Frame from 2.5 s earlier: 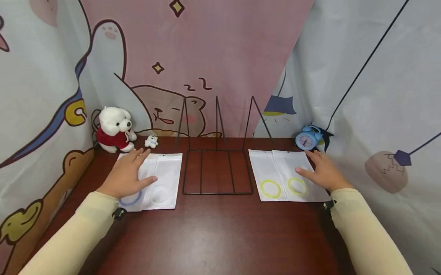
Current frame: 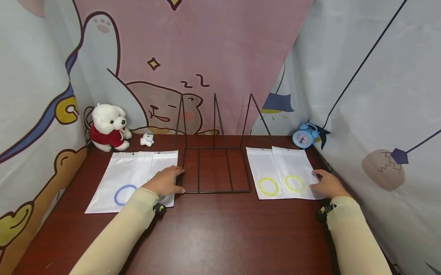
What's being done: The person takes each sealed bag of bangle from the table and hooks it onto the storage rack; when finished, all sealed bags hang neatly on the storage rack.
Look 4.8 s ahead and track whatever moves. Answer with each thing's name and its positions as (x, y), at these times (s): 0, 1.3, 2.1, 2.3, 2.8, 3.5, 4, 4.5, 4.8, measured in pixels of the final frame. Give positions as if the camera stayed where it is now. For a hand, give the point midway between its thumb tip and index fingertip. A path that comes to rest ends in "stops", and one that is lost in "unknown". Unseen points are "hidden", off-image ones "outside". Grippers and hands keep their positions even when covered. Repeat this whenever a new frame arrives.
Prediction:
white sealed bag with yellow bangle: (296, 173) (295, 165) (298, 158) (294, 157) (290, 159) (288, 160) (290, 167) (283, 167) (282, 166)
right hand: (318, 181) (318, 172) (318, 164) (316, 163) (316, 165) (315, 166) (313, 170) (307, 169) (305, 168)

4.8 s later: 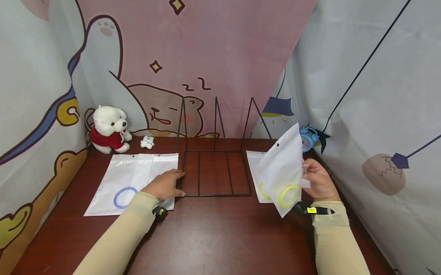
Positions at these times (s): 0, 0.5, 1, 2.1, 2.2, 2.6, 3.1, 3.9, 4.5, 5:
white sealed bag with yellow bangle: (283, 170) (277, 166) (270, 163) (262, 151) (262, 151) (261, 148) (261, 148) (258, 143) (256, 133) (257, 129)
right hand: (306, 171) (302, 170) (287, 169) (279, 159) (278, 159) (276, 158) (274, 163) (273, 162) (276, 155) (275, 155)

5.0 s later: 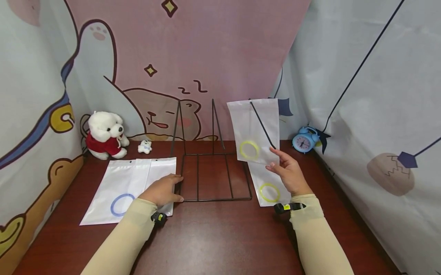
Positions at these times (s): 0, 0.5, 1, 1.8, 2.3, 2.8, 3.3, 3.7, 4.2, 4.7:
white sealed bag with yellow bangle: (268, 180) (268, 180) (268, 180) (268, 180) (271, 179) (272, 178) (277, 172) (282, 165) (293, 153) (299, 148)
right hand: (275, 157) (278, 155) (291, 165) (292, 184) (290, 183) (291, 183) (296, 176) (301, 169) (313, 162) (318, 159)

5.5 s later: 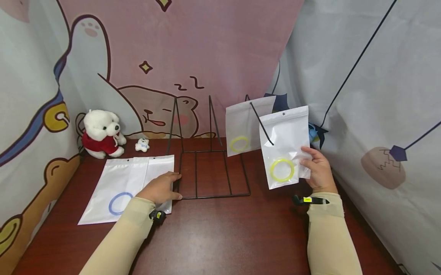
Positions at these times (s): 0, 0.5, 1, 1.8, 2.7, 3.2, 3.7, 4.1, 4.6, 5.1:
white sealed bag with yellow bangle: (285, 147) (267, 153) (254, 161) (240, 169) (233, 163) (230, 160) (226, 163) (225, 161) (225, 151) (223, 140)
right hand: (305, 153) (289, 156) (278, 162) (267, 169) (260, 166) (254, 171) (251, 178) (250, 176) (249, 170) (251, 164)

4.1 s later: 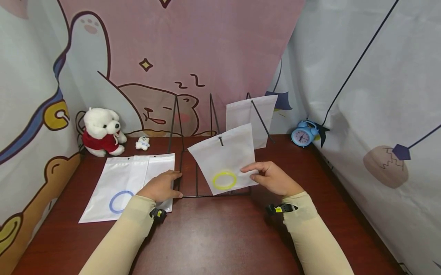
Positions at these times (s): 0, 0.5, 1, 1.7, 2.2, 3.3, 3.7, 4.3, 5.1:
white sealed bag with yellow bangle: (226, 160) (226, 149) (224, 139) (225, 127) (223, 130) (220, 127) (213, 123) stops
right hand: (251, 175) (250, 169) (252, 162) (251, 159) (248, 162) (248, 161) (248, 168) (253, 181) (252, 180)

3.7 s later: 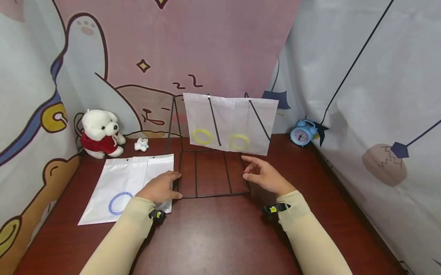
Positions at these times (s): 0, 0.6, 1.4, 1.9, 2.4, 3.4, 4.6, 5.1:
white sealed bag with blue bangle: (118, 189) (118, 189) (118, 189) (118, 189) (120, 187) (124, 187) (138, 176) (142, 179)
left hand: (185, 185) (184, 183) (117, 174) (106, 183) (110, 184) (111, 183) (128, 164) (129, 170)
right hand: (247, 167) (252, 180) stops

